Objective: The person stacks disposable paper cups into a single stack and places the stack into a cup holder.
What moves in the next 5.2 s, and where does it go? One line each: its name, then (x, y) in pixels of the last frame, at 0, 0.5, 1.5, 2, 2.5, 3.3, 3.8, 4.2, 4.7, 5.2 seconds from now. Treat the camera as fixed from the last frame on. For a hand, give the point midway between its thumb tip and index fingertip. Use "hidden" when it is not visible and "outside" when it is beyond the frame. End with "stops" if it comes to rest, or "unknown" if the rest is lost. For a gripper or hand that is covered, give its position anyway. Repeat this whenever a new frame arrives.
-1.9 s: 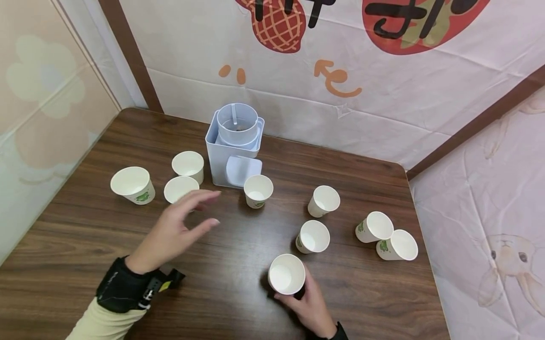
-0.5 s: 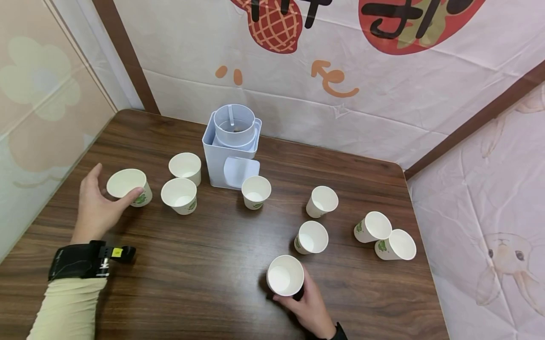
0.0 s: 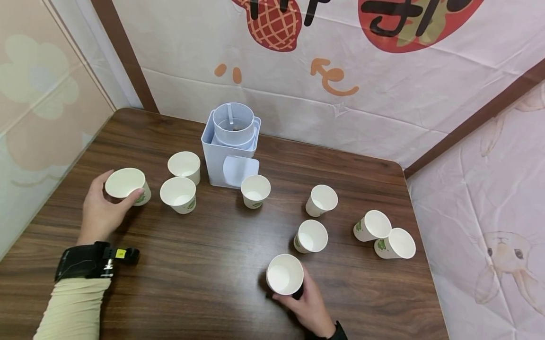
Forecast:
white paper cup with green logo: (129, 186) (129, 189) (130, 186) (144, 189) (178, 201) (224, 227) (248, 239) (269, 252) (289, 268) (290, 273)
left hand: (117, 181) (116, 182) (119, 181) (137, 184) (170, 198) (217, 224) (239, 240) (261, 252) (282, 267) (283, 272)

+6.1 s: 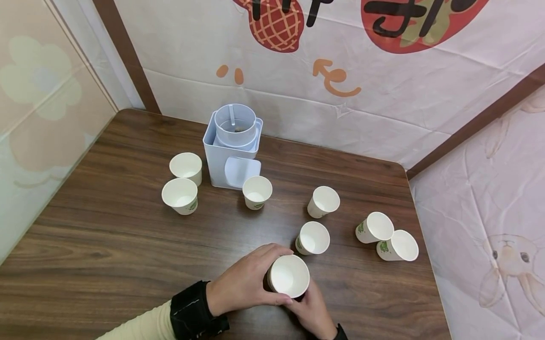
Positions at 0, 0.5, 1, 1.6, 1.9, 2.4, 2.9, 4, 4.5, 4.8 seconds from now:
left hand: (282, 276) (280, 276) (279, 274) (279, 276) (278, 276) (278, 276) (272, 258) (175, 190) (162, 186) (165, 191)

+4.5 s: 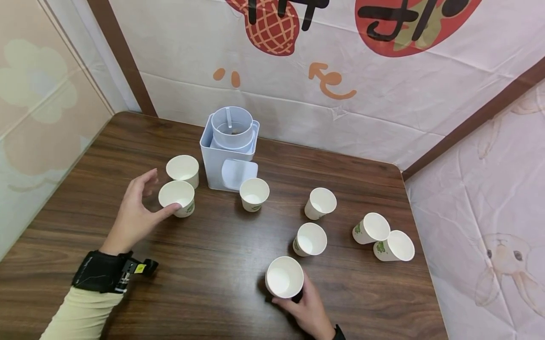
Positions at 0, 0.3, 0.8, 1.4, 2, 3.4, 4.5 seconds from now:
white paper cup with green logo: (177, 198) (177, 198) (177, 198) (177, 198) (176, 200) (207, 207) (271, 247)
left hand: (159, 188) (161, 193) (163, 196) (165, 198) (163, 200) (195, 207) (257, 246)

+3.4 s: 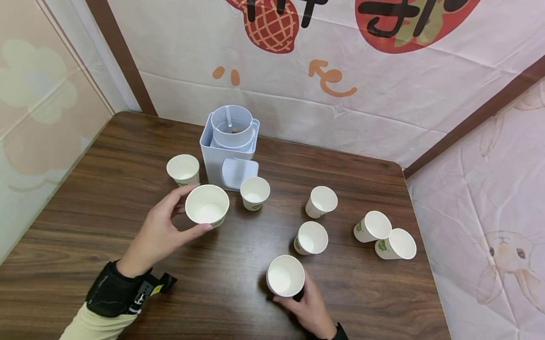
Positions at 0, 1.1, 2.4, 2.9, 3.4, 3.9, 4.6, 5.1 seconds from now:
white paper cup with green logo: (207, 207) (271, 246) (296, 276) (293, 273) (290, 273) stops
left hand: (195, 207) (258, 245) (283, 274) (282, 271) (279, 271) (276, 273) stops

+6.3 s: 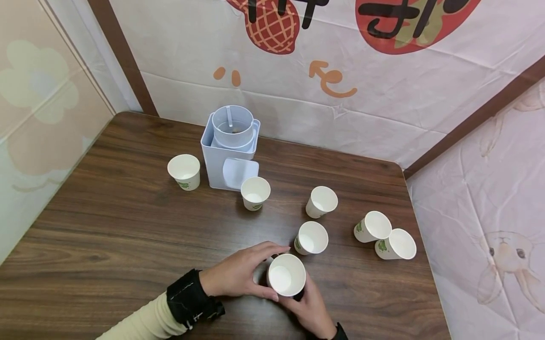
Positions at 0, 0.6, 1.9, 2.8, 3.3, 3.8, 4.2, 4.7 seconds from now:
white paper cup with green logo: (185, 171) (185, 171) (185, 172) (183, 176) (175, 185) (187, 191) (209, 200) (238, 213)
left hand: (273, 271) (233, 216) (173, 165) (171, 168) (163, 176) (176, 183) (199, 195) (229, 212)

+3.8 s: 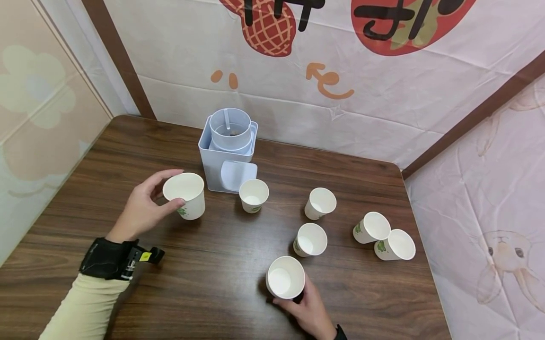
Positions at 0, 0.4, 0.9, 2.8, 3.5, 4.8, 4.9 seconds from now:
white paper cup with green logo: (185, 194) (207, 203) (236, 216) (297, 278) (293, 271) (287, 277) (286, 278)
left hand: (174, 186) (196, 198) (226, 215) (288, 275) (286, 269) (280, 276) (279, 277)

